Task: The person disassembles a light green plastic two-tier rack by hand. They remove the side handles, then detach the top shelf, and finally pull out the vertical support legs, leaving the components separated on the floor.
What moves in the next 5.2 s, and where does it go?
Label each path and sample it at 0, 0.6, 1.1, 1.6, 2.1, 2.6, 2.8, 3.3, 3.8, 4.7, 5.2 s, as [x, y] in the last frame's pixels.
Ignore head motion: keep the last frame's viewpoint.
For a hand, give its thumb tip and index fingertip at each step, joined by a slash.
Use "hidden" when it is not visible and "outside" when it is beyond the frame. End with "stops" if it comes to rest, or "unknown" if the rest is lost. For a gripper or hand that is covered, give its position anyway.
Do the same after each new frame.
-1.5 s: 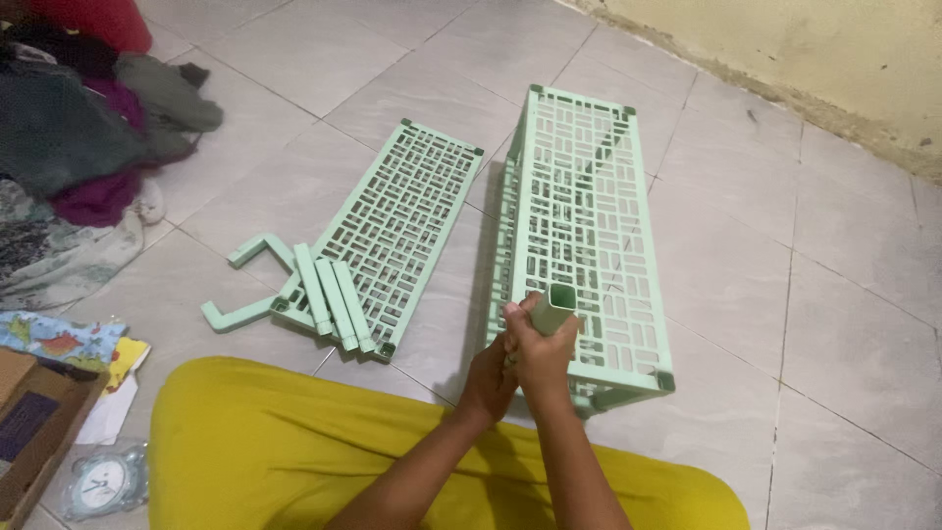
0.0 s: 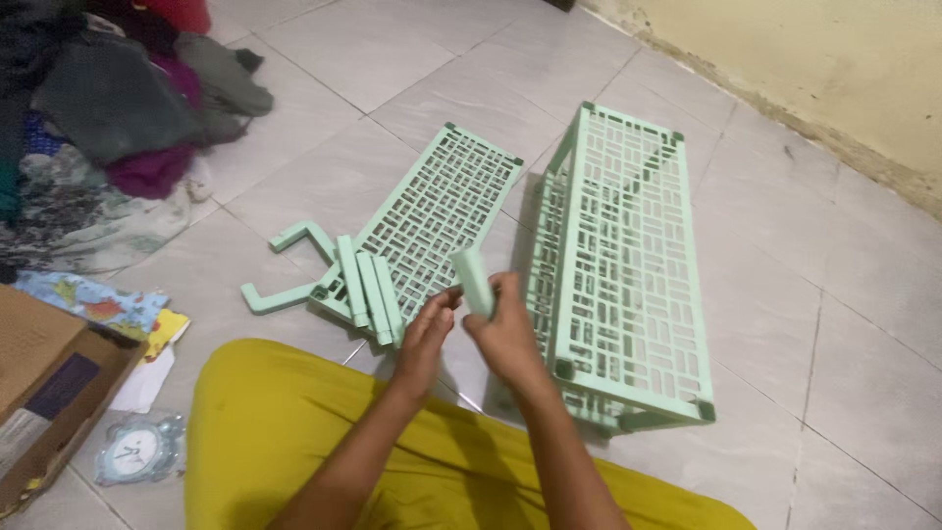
light green square tube leg: [474, 281] [343, 291] [346, 292] [340, 285] stops
light green plastic two-tier rack: [627, 262] [627, 262] [627, 262] [627, 262] [633, 249] [629, 247] [631, 245] [630, 242] [626, 243] [594, 223] [594, 227]
left hand: [446, 313]/[459, 293] [329, 280]/[331, 276] [353, 280]/[325, 261] [532, 369]/[538, 341] [559, 380]/[568, 358] [558, 377]/[562, 355] [553, 373]/[562, 358] [552, 376]/[558, 370] [550, 380]/[543, 349] [581, 381]/[569, 349] [612, 374]/[606, 344]
right hand: [468, 314]/[489, 280] [384, 331]/[411, 275] [426, 355]/[432, 329] [595, 396]/[582, 402] [585, 391]/[586, 388] [559, 397]/[580, 367] [556, 393]/[557, 370] [556, 401]/[555, 380] [557, 391]/[557, 369] [662, 323]/[663, 314] [633, 312]/[617, 304]

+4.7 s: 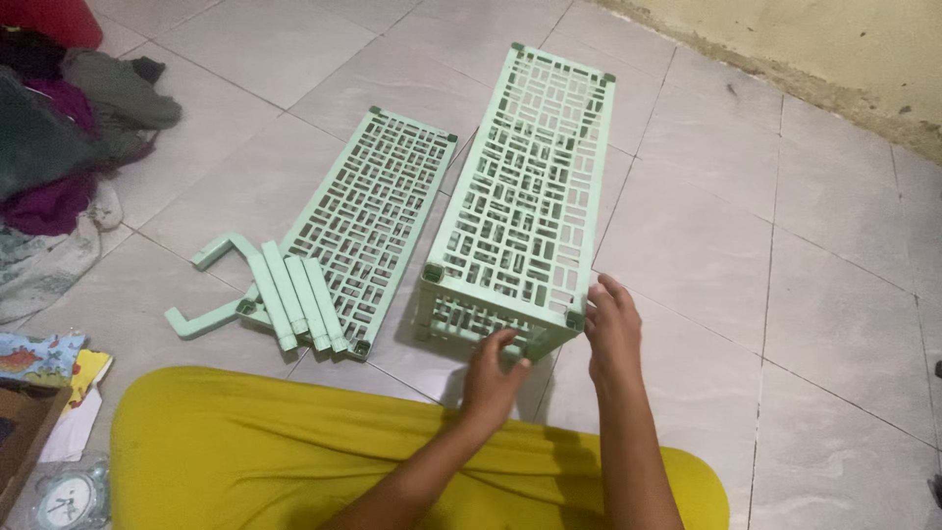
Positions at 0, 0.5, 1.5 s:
light green plastic two-tier rack: [523, 199] [521, 203] [551, 220]
left hand: [527, 360]/[513, 330] [554, 350]/[547, 320] [481, 321]/[502, 309]
right hand: [597, 291]/[600, 281] [571, 283]/[556, 278] [517, 299]/[511, 271]

